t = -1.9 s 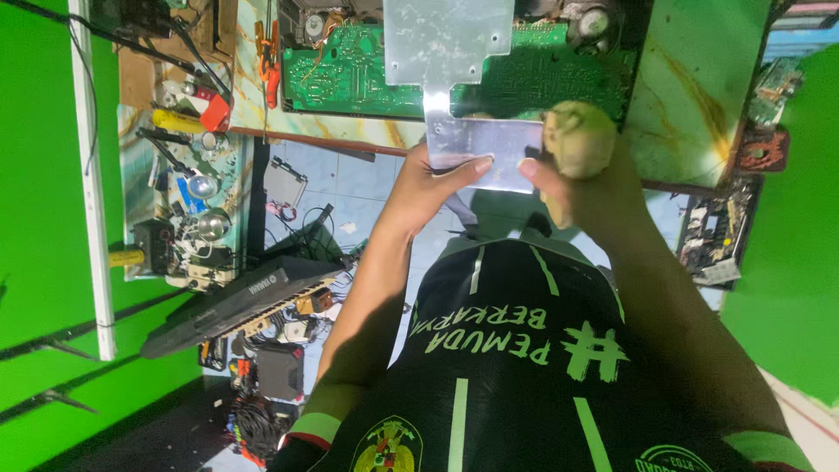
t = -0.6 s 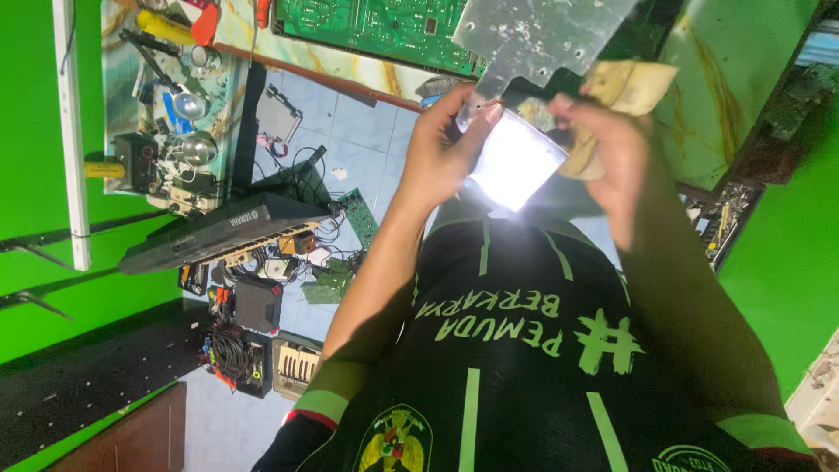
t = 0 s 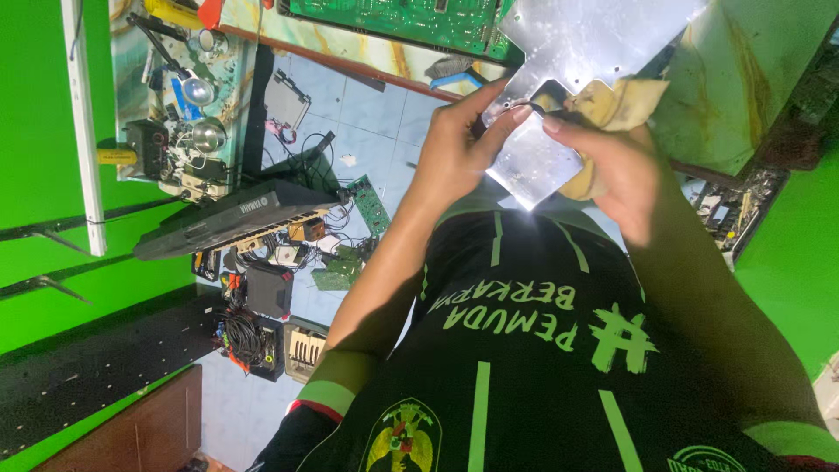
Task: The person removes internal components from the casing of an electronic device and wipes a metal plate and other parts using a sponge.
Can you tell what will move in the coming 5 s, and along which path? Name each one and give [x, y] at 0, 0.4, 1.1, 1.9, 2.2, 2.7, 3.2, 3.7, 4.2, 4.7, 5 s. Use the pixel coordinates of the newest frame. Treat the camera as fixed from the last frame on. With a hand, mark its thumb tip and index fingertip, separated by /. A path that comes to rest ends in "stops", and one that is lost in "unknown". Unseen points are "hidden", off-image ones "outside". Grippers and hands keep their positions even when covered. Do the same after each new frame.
shiny metal shield plate: [519, 92] [514, 100] [522, 101] [496, 82] [496, 70] [498, 78] [516, 90] [475, 72] [478, 59] [458, 54] [473, 54]
yellow sponge: [613, 113] [609, 135] [540, 149] [405, 30] stops
left hand: [522, 117]/[515, 84] [518, 126]/[511, 86] [502, 104]/[506, 110] [477, 86]/[485, 78] [468, 85]/[480, 74] [474, 95]/[488, 84] [500, 95]/[503, 89] [464, 77]/[469, 77] [462, 73]/[470, 75] [441, 61]/[447, 58] [454, 70]/[458, 63]
right hand: [552, 125]/[555, 103] [551, 151]/[549, 121] [553, 152]/[542, 145] [509, 107]/[512, 100] [513, 117]/[514, 121] [546, 102]/[538, 107] [514, 129]/[514, 113] [538, 106]/[526, 102] [505, 118]/[496, 88] [521, 124]/[520, 116] [517, 126]/[518, 127]

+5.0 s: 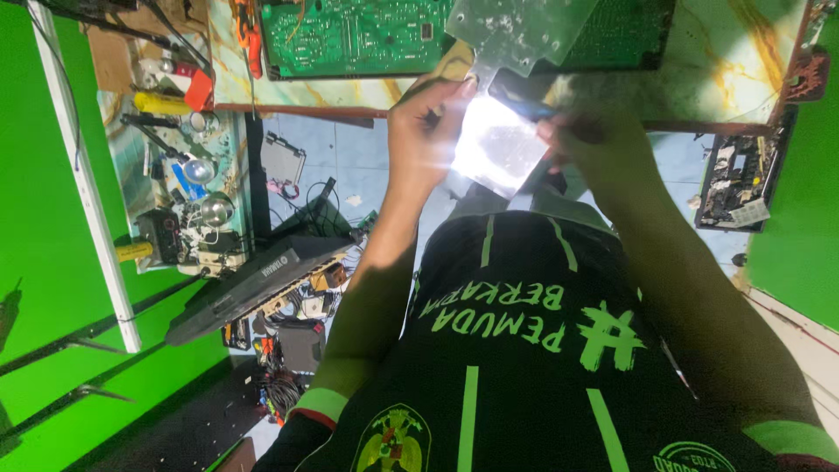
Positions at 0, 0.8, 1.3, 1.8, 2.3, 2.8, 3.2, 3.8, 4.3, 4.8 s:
shiny metal shield plate: [484, 76] [466, 76] [479, 90] [484, 86] [487, 105] [463, 93] [458, 106] [436, 97] [425, 93] [419, 93]
left hand: [470, 96]/[470, 88] [453, 91]/[455, 88] [469, 100]/[470, 99] [472, 104]/[474, 105] [478, 116]/[481, 115] [458, 113]/[460, 114] [470, 129]/[465, 141] [446, 115]/[449, 136] [439, 114]/[442, 133] [433, 110]/[437, 129]
right hand: [544, 133]/[544, 134] [562, 113]/[561, 128] [541, 135]/[540, 132] [574, 129]/[564, 138] [552, 160]/[554, 148] [564, 151]/[565, 129] [567, 123]/[567, 123] [552, 117]/[551, 111] [549, 113]/[540, 98] [535, 134]/[534, 110]

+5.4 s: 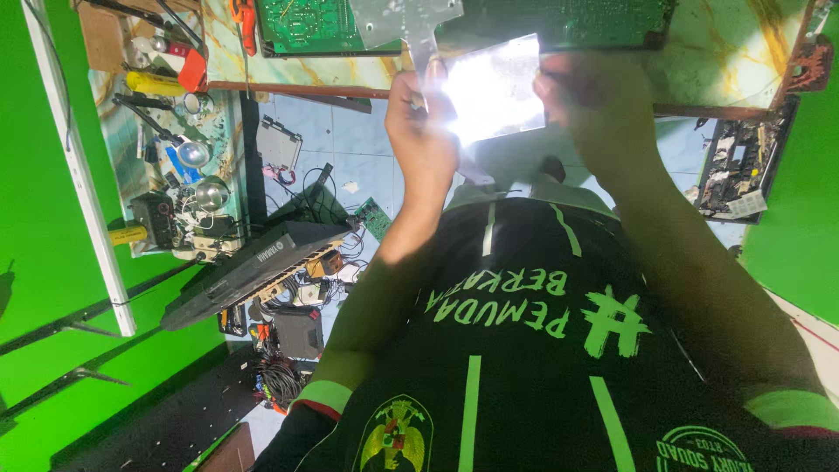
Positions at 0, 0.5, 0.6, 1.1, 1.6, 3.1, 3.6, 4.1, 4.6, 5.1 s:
shiny metal shield plate: [422, 52] [389, 24] [396, 26] [425, 37] [419, 43] [421, 25] [441, 37] [445, 39] [442, 21] [448, 31]
left hand: [433, 73]/[438, 98] [400, 44]/[408, 71] [407, 44]/[413, 71] [434, 60]/[438, 82] [431, 62]/[436, 85] [434, 49]/[437, 73] [455, 60]/[454, 80] [454, 59]/[451, 84] [448, 40]/[447, 61] [451, 51]/[448, 72]
right hand: [545, 87]/[545, 87] [543, 109]/[545, 134] [555, 96]/[553, 110] [536, 90]/[553, 116] [551, 98]/[556, 82] [568, 68]/[567, 103] [568, 65]/[571, 81] [557, 78]/[563, 90] [571, 58]/[568, 91] [564, 73]/[563, 100]

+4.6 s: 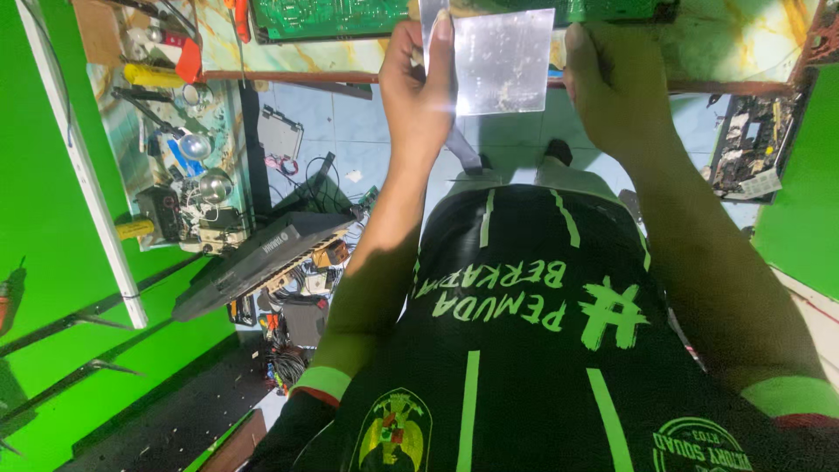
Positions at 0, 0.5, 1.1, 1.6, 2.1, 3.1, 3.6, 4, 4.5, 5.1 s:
shiny metal shield plate: [435, 16] [441, 25] [460, 31] [456, 23] [463, 18] [518, 44] [501, 45] [503, 52] [487, 45] [473, 46]
left hand: [442, 35]/[442, 57] [446, 46]/[444, 68] [463, 49]/[458, 71] [457, 45]/[450, 68] [470, 41]/[463, 63] [525, 68]/[517, 89] [508, 70]/[501, 95] [511, 72]/[505, 99] [496, 64]/[495, 94] [482, 64]/[482, 96]
right hand: [570, 48]/[567, 82] [563, 64]/[562, 92] [566, 65]/[566, 87] [543, 86]/[555, 102] [565, 67]/[582, 73] [612, 60]/[609, 76] [649, 28]/[641, 80] [605, 65]/[609, 78] [599, 79]/[606, 90] [594, 103]/[600, 92]

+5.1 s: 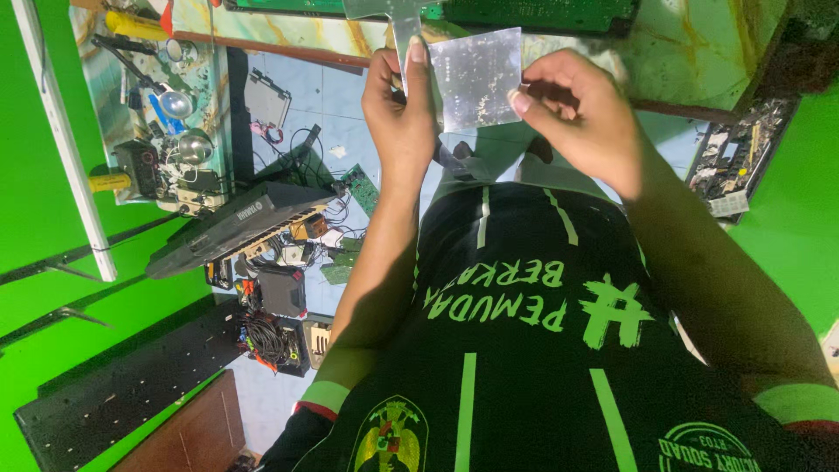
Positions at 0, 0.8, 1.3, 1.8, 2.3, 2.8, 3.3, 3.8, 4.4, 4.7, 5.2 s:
shiny metal shield plate: [408, 31] [421, 40] [436, 58] [444, 64] [446, 72] [367, 66] [319, 85] [269, 63] [227, 50] [247, 70] [299, 86]
yellow sponge: [446, 31] [446, 31] [446, 31] [448, 45] [450, 57] [451, 67] [392, 120] [346, 109] [315, 169] [312, 151] [289, 145]
left hand: [416, 51]/[418, 83] [431, 61]/[427, 90] [443, 78]/[439, 102] [441, 83]/[447, 106] [441, 95]/[453, 116] [360, 100]/[364, 95] [307, 99]/[319, 114] [267, 80]/[289, 106] [233, 66]/[260, 87] [250, 83]/[272, 89] [310, 102]/[328, 89]
right hand: [524, 104]/[532, 94] [539, 81]/[536, 72] [556, 52]/[559, 67] [560, 56]/[559, 83] [541, 111]/[519, 86] [483, 104]/[494, 65] [457, 135]/[446, 114] [409, 146]/[414, 112] [371, 179]/[359, 143] [368, 156]/[371, 130] [349, 160]/[349, 133]

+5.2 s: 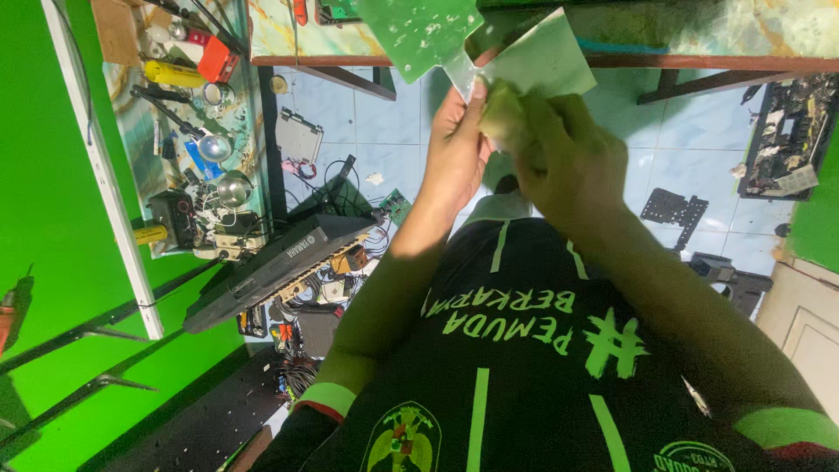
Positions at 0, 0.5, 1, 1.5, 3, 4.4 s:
shiny metal shield plate: [461, 72] [476, 79] [453, 89] [504, 87] outside outside
yellow sponge: [509, 121] [562, 70] [507, 125] [566, 90] outside outside
left hand: [476, 88]/[493, 72] [486, 99]/[509, 87] [461, 91]/[502, 68] [486, 74]/[563, 59] outside outside
right hand: [527, 145]/[543, 110] [548, 134]/[564, 94] [523, 166]/[522, 94] [577, 120]/[584, 62] outside outside

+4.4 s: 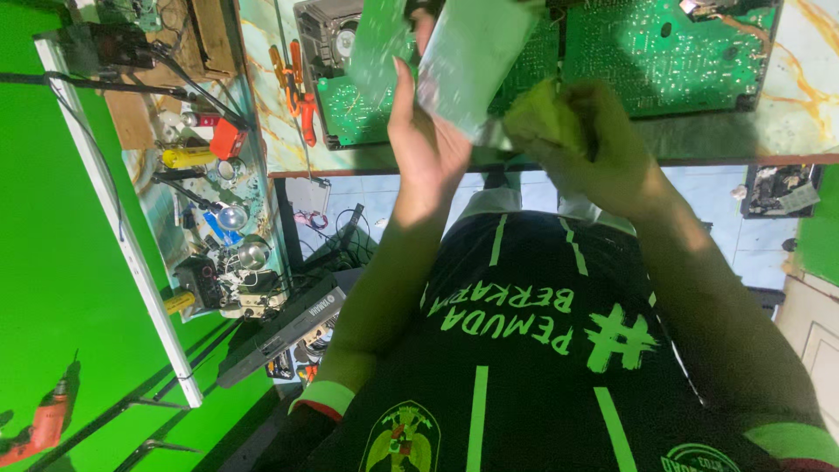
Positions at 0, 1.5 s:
shiny metal shield plate: [439, 76] [403, 107]
yellow sponge: [543, 118] [598, 85]
left hand: [404, 68]/[443, 32] [441, 96]/[456, 67]
right hand: [548, 146]/[567, 98] [607, 78]/[593, 40]

